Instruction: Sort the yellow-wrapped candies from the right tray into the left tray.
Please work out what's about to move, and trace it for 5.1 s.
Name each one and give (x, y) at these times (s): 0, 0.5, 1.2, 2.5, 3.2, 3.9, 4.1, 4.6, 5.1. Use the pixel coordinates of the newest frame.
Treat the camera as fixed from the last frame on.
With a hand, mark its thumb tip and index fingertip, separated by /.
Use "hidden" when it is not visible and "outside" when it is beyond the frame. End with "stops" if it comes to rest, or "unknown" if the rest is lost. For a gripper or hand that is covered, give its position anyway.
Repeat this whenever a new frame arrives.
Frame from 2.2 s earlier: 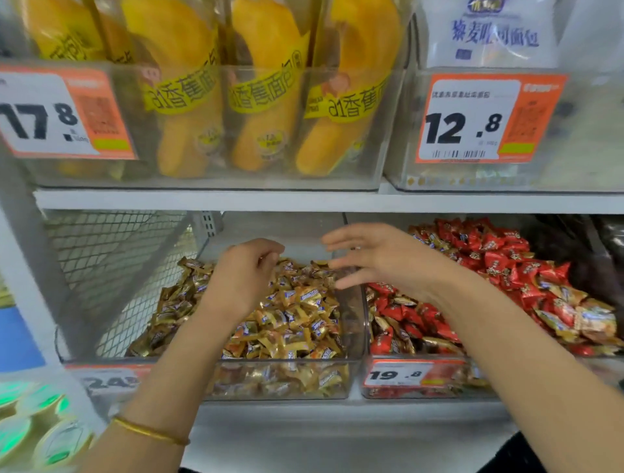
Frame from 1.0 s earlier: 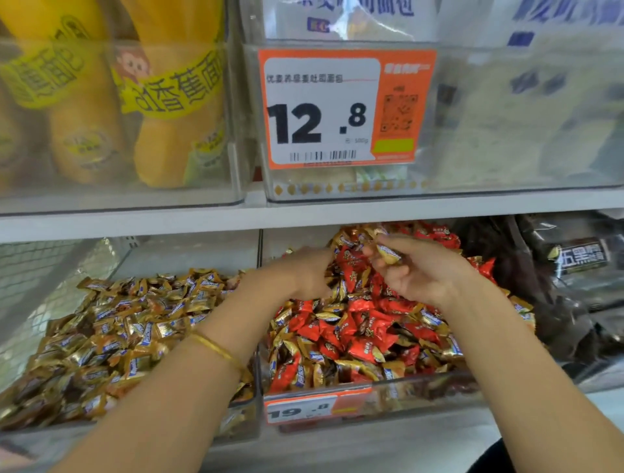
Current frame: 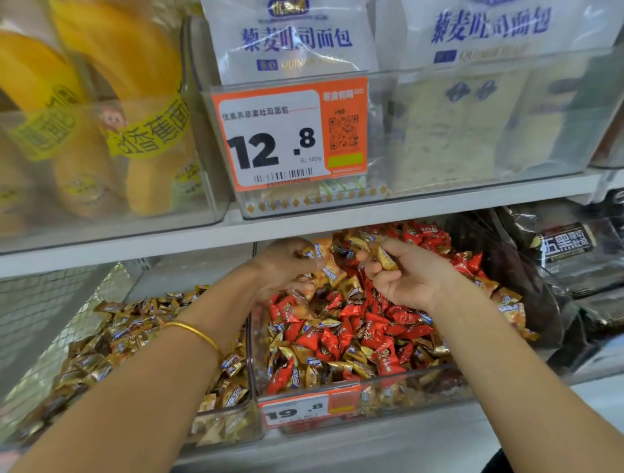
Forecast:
handful of yellow-wrapped candies: (378, 254) (362, 279) (207, 304) hidden hidden hidden hidden hidden hidden
handful of yellow-wrapped candies: (320, 261) (310, 261) (150, 303) hidden hidden hidden hidden hidden hidden
handful of yellow-wrapped candies: hidden hidden hidden (288, 274) (340, 274) (381, 264) (391, 265) (405, 255) (384, 267)
left hand: (328, 260)/(309, 240) (306, 258)/(311, 251) (150, 314)/(150, 299) (260, 273)/(266, 239) (264, 267)/(286, 253) (346, 321)/(336, 301) (318, 280)/(318, 269) (325, 306)/(327, 269) (332, 300)/(327, 268)
right hand: (370, 247)/(365, 245) (342, 256)/(348, 271) (195, 280)/(193, 284) (280, 294)/(277, 274) (329, 266)/(329, 251) (370, 249)/(369, 237) (376, 242)/(371, 235) (398, 228)/(378, 233) (364, 244)/(360, 243)

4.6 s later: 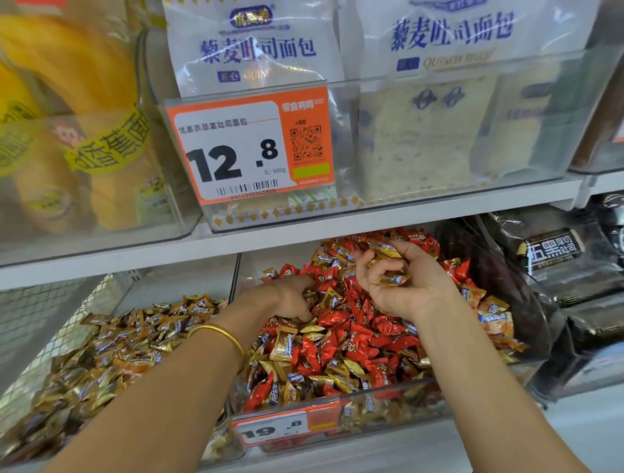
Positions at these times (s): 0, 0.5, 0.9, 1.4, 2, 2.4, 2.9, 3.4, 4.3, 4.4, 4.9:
handful of yellow-wrapped candies: (388, 264) (367, 277) (359, 274) (350, 270) hidden hidden hidden hidden hidden hidden hidden
handful of yellow-wrapped candies: (304, 282) (305, 287) (305, 291) (277, 275) hidden hidden hidden hidden hidden hidden hidden
handful of yellow-wrapped candies: hidden hidden hidden hidden hidden hidden (276, 322) (264, 355) (333, 304) (335, 310) (343, 295)
left hand: (311, 316)/(314, 278) (318, 310)/(315, 278) (311, 303)/(318, 291) (293, 278)/(293, 261) (148, 297)/(155, 286) (242, 310)/(257, 283) (245, 307)/(252, 282) (241, 312)/(250, 287) (272, 308)/(290, 282) (288, 306)/(304, 273) (299, 309)/(330, 285)
right hand: (380, 237)/(360, 242) (347, 254)/(342, 252) (339, 293)/(341, 282) (324, 274)/(330, 271) (132, 310)/(169, 289) (278, 340)/(270, 337) (269, 325)/(255, 326) (248, 379)/(251, 345) (319, 291)/(310, 293) (322, 300)/(310, 302) (337, 270)/(314, 292)

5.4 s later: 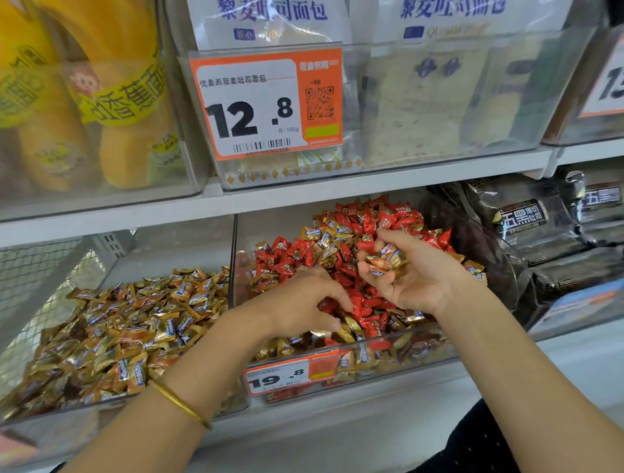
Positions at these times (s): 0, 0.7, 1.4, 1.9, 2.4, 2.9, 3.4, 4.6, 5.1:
handful of yellow-wrapped candies: (385, 258) hidden hidden (348, 296) (369, 263) (261, 270) hidden hidden hidden
handful of yellow-wrapped candies: hidden hidden hidden (307, 303) (291, 245) (174, 261) hidden hidden hidden
handful of yellow-wrapped candies: hidden hidden hidden hidden hidden hidden hidden (324, 235) (289, 243)
left hand: (343, 328)/(357, 307) (296, 276)/(305, 266) (295, 347)/(325, 312) (307, 319)/(317, 307) (304, 255)/(305, 231) (183, 264)/(190, 243) (134, 289)/(155, 256) (324, 249)/(321, 240) (296, 249)/(299, 232)
right hand: (370, 231)/(373, 248) (335, 326)/(315, 298) (338, 347)/(314, 325) (338, 315)/(328, 308) (355, 249)/(349, 240) (242, 260)/(237, 247) (173, 266)/(181, 246) (342, 250)/(326, 233) (321, 252)/(311, 231)

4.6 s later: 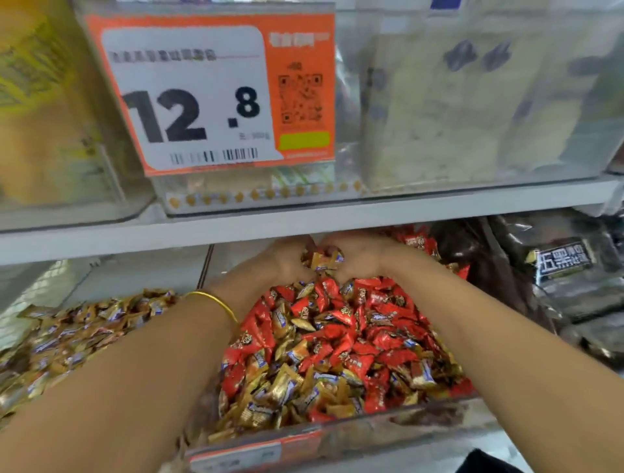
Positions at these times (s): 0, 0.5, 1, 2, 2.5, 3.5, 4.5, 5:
handful of yellow-wrapped candies: (318, 259) (272, 272) (274, 269) (280, 336) (277, 277) hidden hidden hidden
handful of yellow-wrapped candies: (333, 257) (326, 268) (355, 257) (317, 274) (329, 268) hidden hidden hidden
left hand: (316, 277)/(314, 265) (280, 280)/(285, 259) (268, 262)/(272, 246) (280, 334)/(293, 318) (279, 278)/(282, 267) (53, 315)/(71, 281) (280, 315)/(298, 286) (286, 340)/(293, 327)
right hand: (338, 281)/(321, 258) (309, 286)/(300, 258) (349, 264)/(342, 255) (318, 278)/(302, 266) (325, 267)/(317, 247) (84, 299)/(112, 271) (326, 298)/(316, 293) (320, 321)/(296, 307)

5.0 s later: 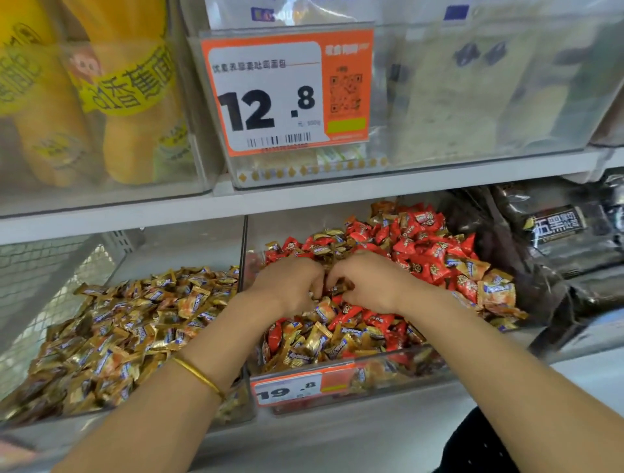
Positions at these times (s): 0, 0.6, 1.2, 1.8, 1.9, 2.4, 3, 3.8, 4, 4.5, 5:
handful of yellow-wrapped candies: (338, 287) (372, 240) (360, 286) (362, 278) (351, 281) (348, 289) (332, 271) (337, 314) (339, 324) (338, 311) (312, 274)
handful of yellow-wrapped candies: hidden (313, 278) hidden hidden hidden hidden (318, 294) (322, 279) (321, 271) (300, 257) (208, 268)
left hand: (315, 303)/(320, 292) (305, 279)/(326, 269) (333, 310)/(334, 291) (330, 316)/(337, 293) (329, 313)/(338, 293) (325, 327)/(335, 299) (324, 292)/(326, 273) (323, 272)/(322, 264) (322, 265)/(316, 260) (303, 252)/(302, 249) (207, 262)/(208, 262)
right hand: (344, 286)/(322, 276) (351, 246)/(362, 245) (361, 292)/(339, 298) (357, 276)/(339, 281) (346, 285)/(334, 275) (340, 292)/(331, 289) (331, 272)/(325, 267) (323, 333)/(329, 339) (331, 351)/(318, 324) (327, 326)/(319, 313) (310, 268)/(312, 264)

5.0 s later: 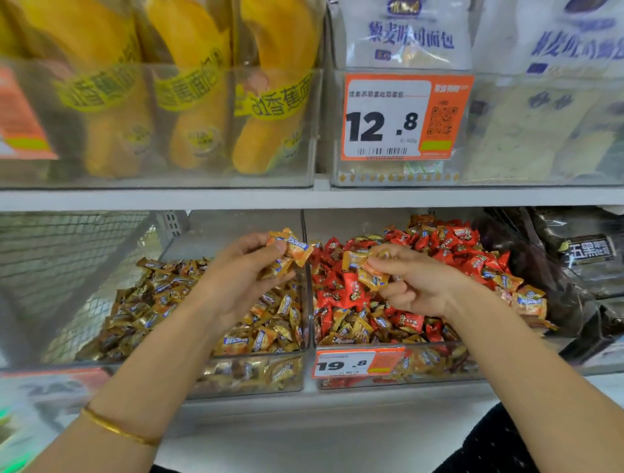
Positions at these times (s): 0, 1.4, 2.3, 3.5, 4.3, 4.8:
handful of yellow-wrapped candies: (368, 268) (367, 296) (381, 299) hidden hidden hidden
left hand: (286, 246)/(288, 245) (287, 256)/(282, 254) (287, 255)/(283, 254) (299, 250)/(319, 238) (347, 335)/(349, 306) (337, 329)/(347, 321)
right hand: (366, 263)/(369, 259) (353, 302)/(354, 299) (371, 304)/(372, 304) (338, 298)/(334, 292) (363, 325)/(360, 318) (372, 316)/(360, 304)

